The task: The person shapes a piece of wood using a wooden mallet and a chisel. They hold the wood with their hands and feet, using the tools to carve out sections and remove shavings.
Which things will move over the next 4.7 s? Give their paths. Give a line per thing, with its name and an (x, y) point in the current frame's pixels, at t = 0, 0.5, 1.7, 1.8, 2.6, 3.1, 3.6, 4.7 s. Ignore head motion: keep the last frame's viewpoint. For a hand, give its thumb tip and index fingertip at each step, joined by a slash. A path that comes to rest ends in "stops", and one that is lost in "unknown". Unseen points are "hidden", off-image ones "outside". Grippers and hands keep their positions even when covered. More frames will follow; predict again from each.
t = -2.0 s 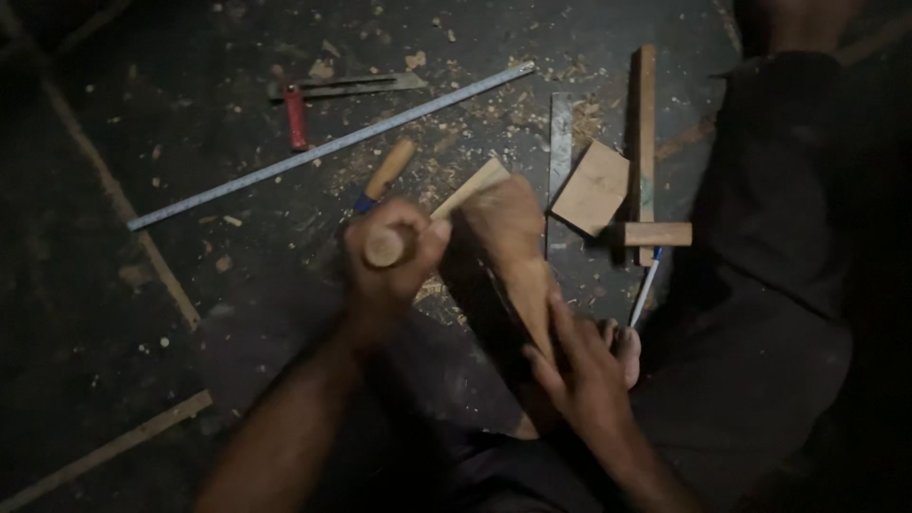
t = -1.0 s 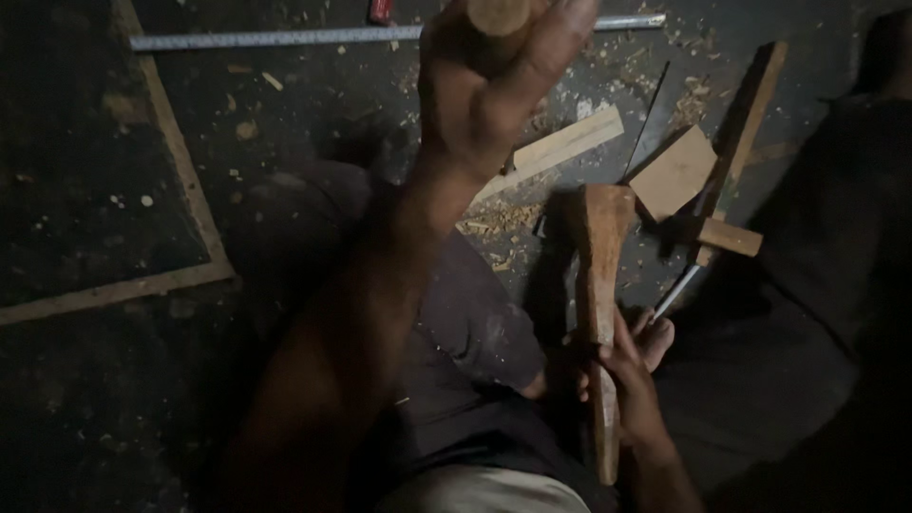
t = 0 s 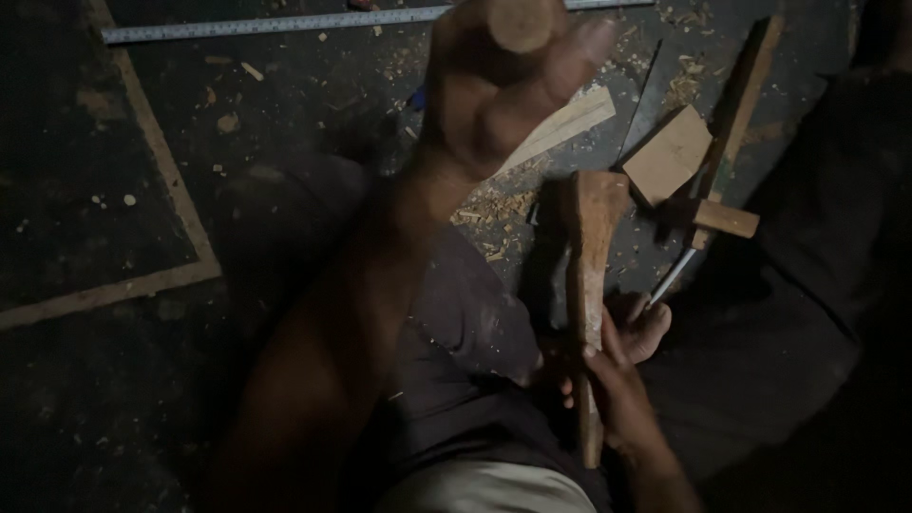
wooden mallet: (589, 282) (590, 281) (860, 281) (805, 263) (721, 217) (760, 233) (653, 244) (593, 276)
chisel with thick round wooden handle: (516, 40) (513, 50) (588, 111) (594, 110) hidden hidden (545, 106) (539, 68)
left hand: (582, 43)/(547, 80) (580, 54)/(547, 78) (661, 95)/(614, 113) (650, 106)/(607, 121) (643, 143)/(624, 113) (662, 158)/(665, 91) (605, 113)/(564, 115) (613, 62)/(610, 81)
right hand: (586, 344)/(596, 302) (586, 343)/(597, 304) (746, 426)/(858, 334) (723, 419)/(818, 321) (717, 413)/(786, 320) (706, 417)/(808, 345) (634, 354)/(652, 310) (580, 341)/(599, 304)

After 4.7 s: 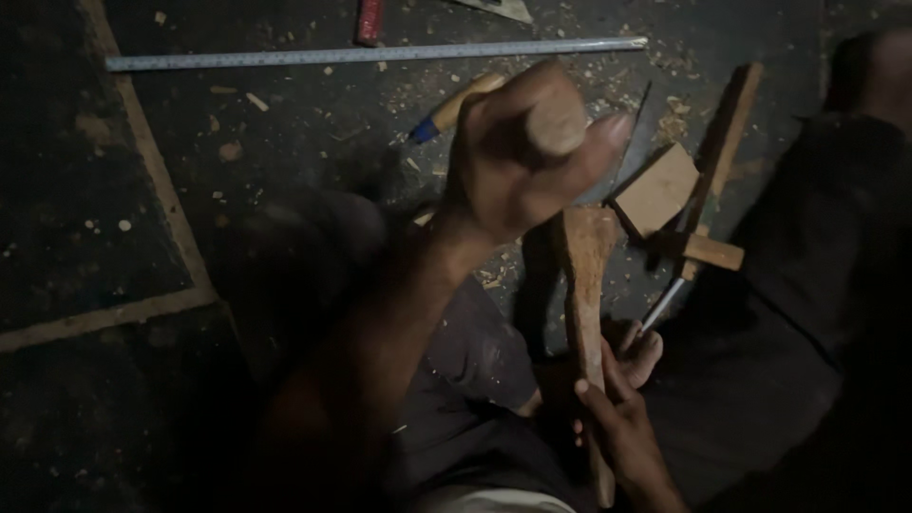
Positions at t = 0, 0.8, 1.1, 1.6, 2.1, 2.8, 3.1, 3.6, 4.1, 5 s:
wooden mallet: (587, 311) outside (766, 256) (868, 315) (645, 223) (710, 232) (699, 237) (607, 248) (602, 242) (600, 240)
chisel with thick round wooden handle: (546, 133) (590, 168) (575, 173) (581, 177) (572, 173) (561, 167) (568, 180) (583, 206) (531, 178) (524, 183)
left hand: (617, 130)/(614, 147) (656, 169)/(614, 170) (621, 166)/(579, 190) (623, 191)/(581, 186) (638, 175)/(605, 150) (614, 174)/(589, 157) (602, 181)/(578, 169) (632, 199)/(621, 199) (600, 171)/(548, 181) (592, 183)/(542, 185)
right hand: (577, 377)/(593, 338) (797, 491)/(847, 394) (755, 467)/(833, 372) (754, 479)/(886, 371) (664, 401)/(728, 304) (673, 399)/(754, 323) (673, 417)/(789, 335) (599, 338)/(638, 279) (600, 331)/(634, 270) (600, 337)/(631, 277)

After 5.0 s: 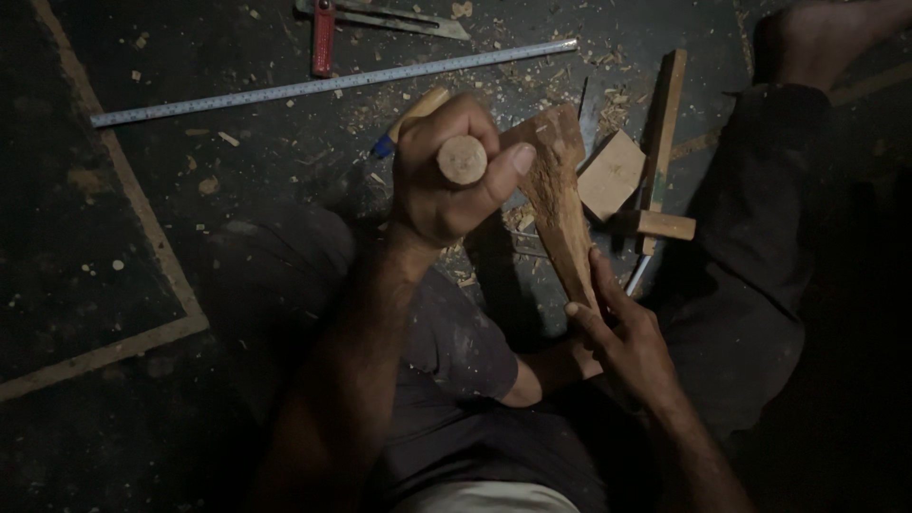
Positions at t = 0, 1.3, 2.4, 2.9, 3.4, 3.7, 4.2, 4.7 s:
wooden mallet: (561, 221) (541, 179) (610, 190) (548, 227) (577, 214) (642, 181) (583, 177) (543, 231)
chisel with thick round wooden handle: (460, 164) hidden (478, 165) (493, 167) (454, 132) (480, 133) (480, 148) (481, 162)
left hand: (518, 155)/(478, 165) (537, 160)/(509, 134) (516, 154)/(495, 162) (547, 145)/(517, 159) (519, 121)/(489, 138) (527, 130)/(489, 141) (526, 156)/(516, 120) (526, 152)/(497, 167)
right hand: (573, 312)/(596, 253) (613, 340)/(640, 231) (622, 321)/(656, 246) (557, 316)/(586, 257) (593, 314)/(612, 257) (651, 335)/(687, 252) (630, 341)/(669, 248) (549, 321)/(573, 274)

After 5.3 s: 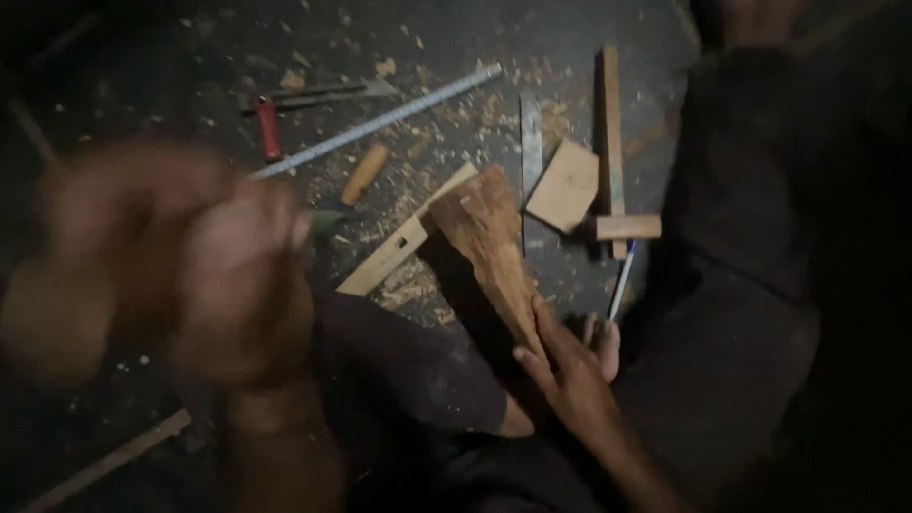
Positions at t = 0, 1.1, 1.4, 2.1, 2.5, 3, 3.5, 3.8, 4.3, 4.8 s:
wooden mallet: (499, 271) (519, 271) (519, 270) (521, 272) (547, 230) (434, 219) (417, 213) (461, 214) (505, 257) (510, 252)
chisel with thick round wooden handle: (150, 271) (349, 185) (353, 181) (346, 191) (351, 198) (373, 201) (389, 203) (397, 204) (280, 199) (298, 198)
left hand: (378, 211)/(340, 204) (319, 132)/(338, 150) (332, 127)/(345, 144) (313, 126)/(336, 151) (388, 176)/(376, 172) (410, 188)/(401, 185) (435, 189)/(403, 175) (425, 174)/(413, 172) (309, 165)/(312, 180) (288, 152)/(314, 178)
right hand: (520, 353)/(542, 302) (533, 363)/(557, 309) (531, 364)/(557, 310) (532, 365)/(557, 311) (568, 362)/(597, 279) (540, 394)/(558, 276) (531, 357)/(523, 254) (552, 396)/(582, 286) (526, 348)/(545, 292) (533, 348)/(555, 293)

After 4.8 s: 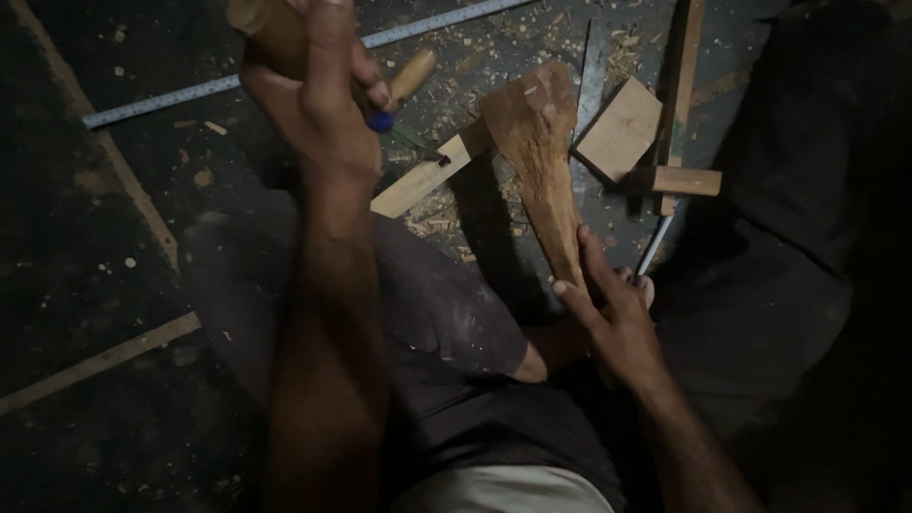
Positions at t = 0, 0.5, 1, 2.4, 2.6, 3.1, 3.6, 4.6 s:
wooden mallet: (546, 185) (548, 185) (468, 144) (717, 305) (702, 283) (657, 254) (656, 225) (604, 141)
chisel with thick round wooden handle: (335, 78) (334, 68) hidden outside outside (386, 21) (407, 40) (432, 111)
left hand: (330, 10)/(353, 56) (362, 21)/(359, 26) (444, 99)/(425, 93) outside outside outside (467, 14)/(445, 21) (468, 88)/(456, 100)
right hand: (560, 290)/(587, 235) (560, 290)/(587, 231) (594, 320)/(612, 211) (666, 427)/(710, 359) (656, 417)/(695, 345) (633, 396)/(668, 317) (648, 385)/(684, 299) (622, 325)/(725, 228)

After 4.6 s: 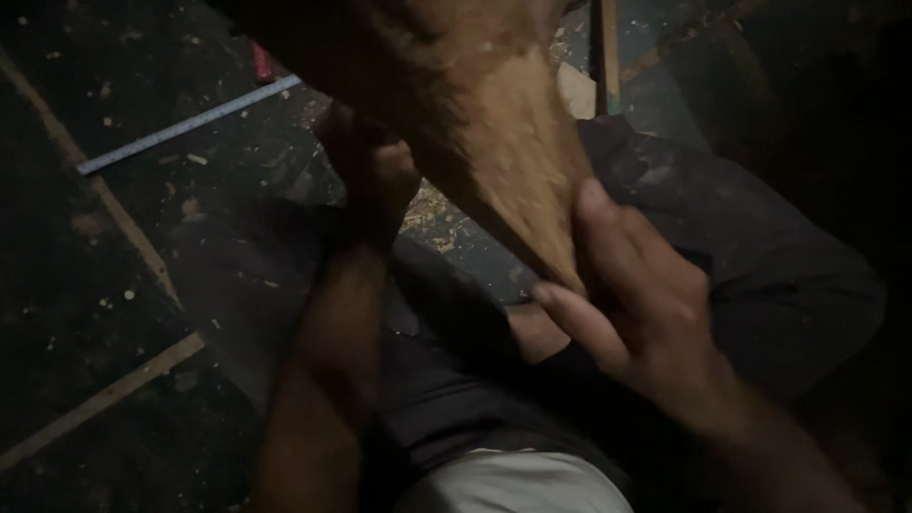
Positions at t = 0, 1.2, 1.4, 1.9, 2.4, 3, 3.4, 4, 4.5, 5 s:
wooden mallet: (484, 121) (440, 111) (471, 129) (448, 127) (585, 190) (609, 192) (653, 169) (620, 138) (639, 140) (516, 104)
chisel with thick round wooden handle: (373, 131) hidden hidden hidden (295, 37) (406, 33) (428, 43) (411, 49) (455, 73) hidden
left hand: (400, 107)/(395, 121) (410, 93)/(412, 94) (411, 94)/(412, 86) (435, 97)/(423, 75) (393, 45)/(383, 67) (469, 41)/outside (473, 44)/outside (462, 43)/(433, 6) (487, 72)/(471, 42) (477, 91)/(469, 75)
right hand: (537, 285)/(588, 177) (516, 260)/(526, 162) (508, 262)/(544, 173) (503, 267)/(523, 181) (591, 293)/(610, 237) (606, 292)/(622, 235) (641, 290)/(670, 236) (621, 281)/(661, 190) (623, 281)/(670, 184) (560, 250)/(585, 153)

